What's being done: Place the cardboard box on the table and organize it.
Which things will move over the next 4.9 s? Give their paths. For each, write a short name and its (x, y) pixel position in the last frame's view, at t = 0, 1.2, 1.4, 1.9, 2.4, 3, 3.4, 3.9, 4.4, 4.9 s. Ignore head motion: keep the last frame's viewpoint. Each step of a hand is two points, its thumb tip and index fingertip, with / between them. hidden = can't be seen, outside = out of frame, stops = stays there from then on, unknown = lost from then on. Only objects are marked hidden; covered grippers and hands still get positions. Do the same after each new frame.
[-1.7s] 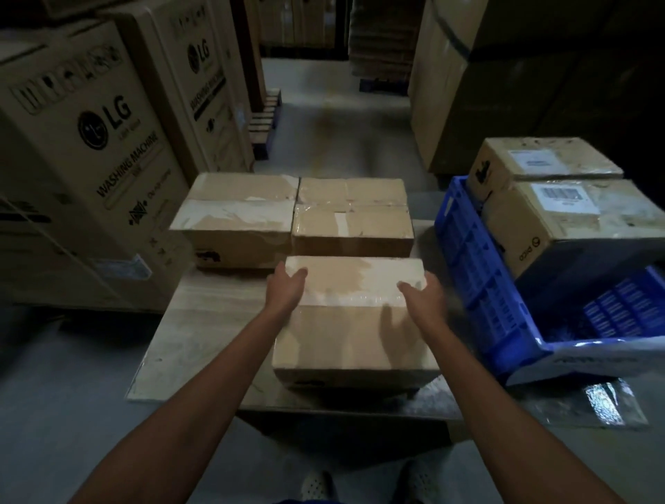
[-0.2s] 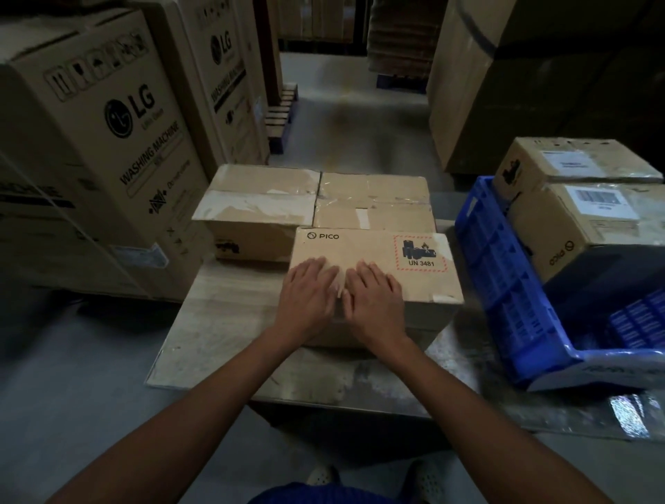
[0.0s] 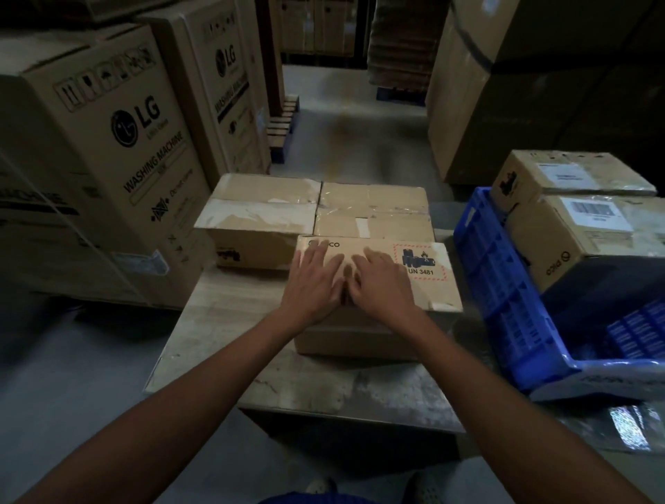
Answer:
cardboard box with torn white patches: (372, 293) (369, 292) (369, 293) (370, 294) (373, 304) (373, 319) (366, 315) (368, 310) stops
left hand: (341, 274)/(338, 258) (392, 284)/(390, 264) (395, 292)/(393, 270) (342, 258)/(319, 232) (326, 258)/(307, 243) (300, 299)/(295, 301) (301, 339)/(299, 332) (330, 331)/(327, 306) (334, 316)/(328, 299) (337, 292)/(330, 265)
right hand: (350, 271)/(356, 264) (402, 277)/(410, 255) (406, 291)/(409, 272) (403, 278)/(425, 253) (414, 289)/(445, 268) (437, 307)/(465, 313) (412, 343)/(435, 327) (337, 332)/(347, 305) (337, 326)/(351, 307) (341, 292)/(352, 267)

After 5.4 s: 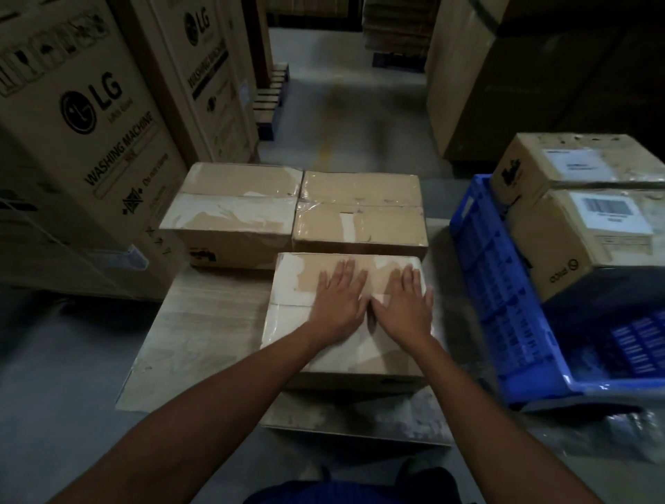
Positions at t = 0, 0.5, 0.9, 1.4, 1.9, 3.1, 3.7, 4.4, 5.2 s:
cardboard box with torn white patches: (349, 320) (348, 319) (348, 320) (349, 326) (354, 305) (350, 310) (347, 306) (349, 307) (362, 301)
left hand: (367, 293)/(363, 266) (374, 309)/(371, 279) (380, 338)/(377, 305) (307, 276)/(283, 264) (255, 258)/(258, 271) (320, 283)/(310, 255) (371, 284)/(368, 250) (379, 297)/(379, 266) (302, 295)/(275, 283)
right hand: (372, 293)/(398, 265) (391, 309)/(396, 296) (388, 333)/(393, 308) (397, 305)/(416, 283) (430, 299)/(453, 292) (334, 284)/(339, 270) (384, 277)/(387, 254) (383, 306)/(398, 269) (426, 250)/(443, 231)

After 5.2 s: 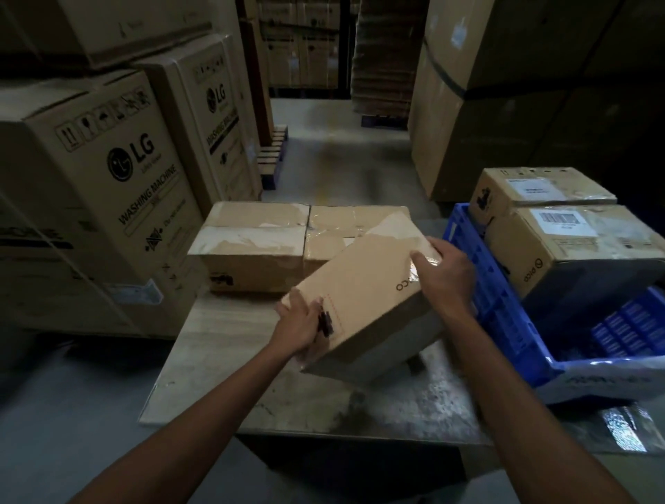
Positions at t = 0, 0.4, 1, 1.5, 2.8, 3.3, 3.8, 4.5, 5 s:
cardboard box with torn white patches: (369, 298) (344, 350) (365, 323) (367, 318) (367, 322) (388, 322) (388, 355) (373, 329) (370, 305)
left hand: (318, 297)/(293, 292) (326, 240)/(332, 256) (335, 299)/(329, 266) (365, 323)/(364, 298) (326, 257)/(335, 264) (306, 258)/(339, 270) (350, 322)/(361, 339) (324, 265)/(350, 273) (347, 277)/(348, 261)
right hand: (417, 249)/(430, 236) (394, 257)/(382, 249) (406, 314)/(408, 291) (376, 332)/(378, 313) (395, 271)/(418, 262) (457, 275)/(425, 284) (435, 337)/(415, 362) (443, 275)/(414, 282) (400, 280)/(402, 268)

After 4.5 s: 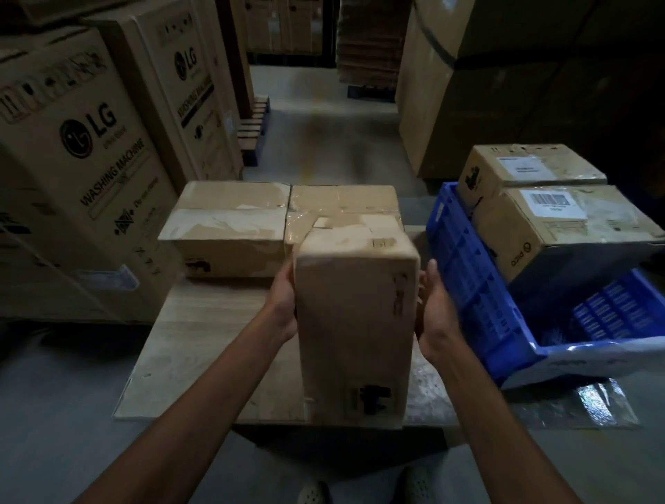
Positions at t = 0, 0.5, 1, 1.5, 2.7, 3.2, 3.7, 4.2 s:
cardboard box with torn white patches: (355, 320) (349, 297) (349, 296) (348, 299) (419, 310) (267, 213) (203, 163) (199, 165)
left hand: (303, 253)/(331, 262) (327, 267)/(328, 250) (348, 269)/(350, 245) (349, 258)/(352, 239) (339, 270)/(325, 278) (200, 183)/(185, 172) (165, 150)/(160, 149) (186, 156)/(169, 147)
right hand: (429, 263)/(399, 270) (383, 270)/(386, 256) (359, 270)/(363, 248) (349, 258)/(357, 250) (483, 264)/(481, 256) (346, 197)/(346, 191) (257, 151)/(263, 151) (237, 166)/(242, 155)

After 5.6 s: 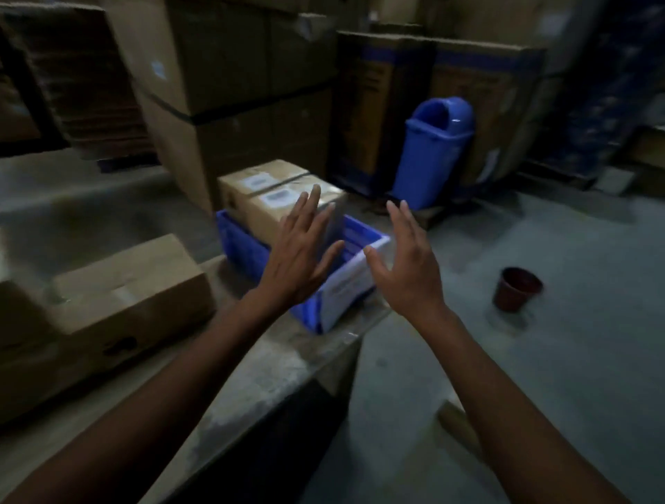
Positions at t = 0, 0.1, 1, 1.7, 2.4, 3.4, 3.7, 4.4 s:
cardboard box with clear tape: (462, 424) (462, 424) (462, 424) (472, 418) (489, 416) (393, 377) (318, 402) (212, 387)
left hand: (342, 242)/(332, 205) (407, 249)/(399, 213) (515, 329)/(508, 328) (463, 385)/(452, 387) (491, 354)/(480, 349) (391, 359)/(375, 348) (283, 442)/(288, 437) (177, 471)/(172, 455)
right hand: (366, 248)/(390, 205) (435, 257)/(463, 215) (587, 369)/(585, 375) (509, 429)/(512, 434) (564, 394)/(577, 392) (500, 342)/(489, 325) (414, 361)/(402, 335) (299, 367)/(290, 351)

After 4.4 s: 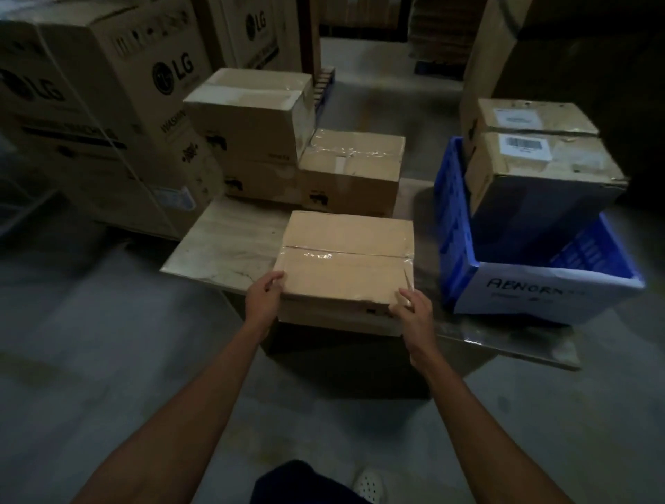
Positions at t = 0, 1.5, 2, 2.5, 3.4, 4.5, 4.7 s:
cardboard box with clear tape: (346, 270) (328, 231) (328, 234) (329, 238) (326, 234) (326, 209) (325, 206)
left hand: (279, 284)/(284, 274) (295, 238)/(296, 222) (304, 224)/(305, 203) (309, 211)/(307, 192) (341, 239)/(346, 218) (267, 150)/(264, 153) (265, 177)/(265, 188)
right hand: (391, 304)/(398, 287) (297, 241)/(311, 229) (305, 225)/(320, 208) (317, 220)/(334, 200) (345, 234)/(356, 216) (374, 195)/(415, 186) (367, 225)/(400, 206)

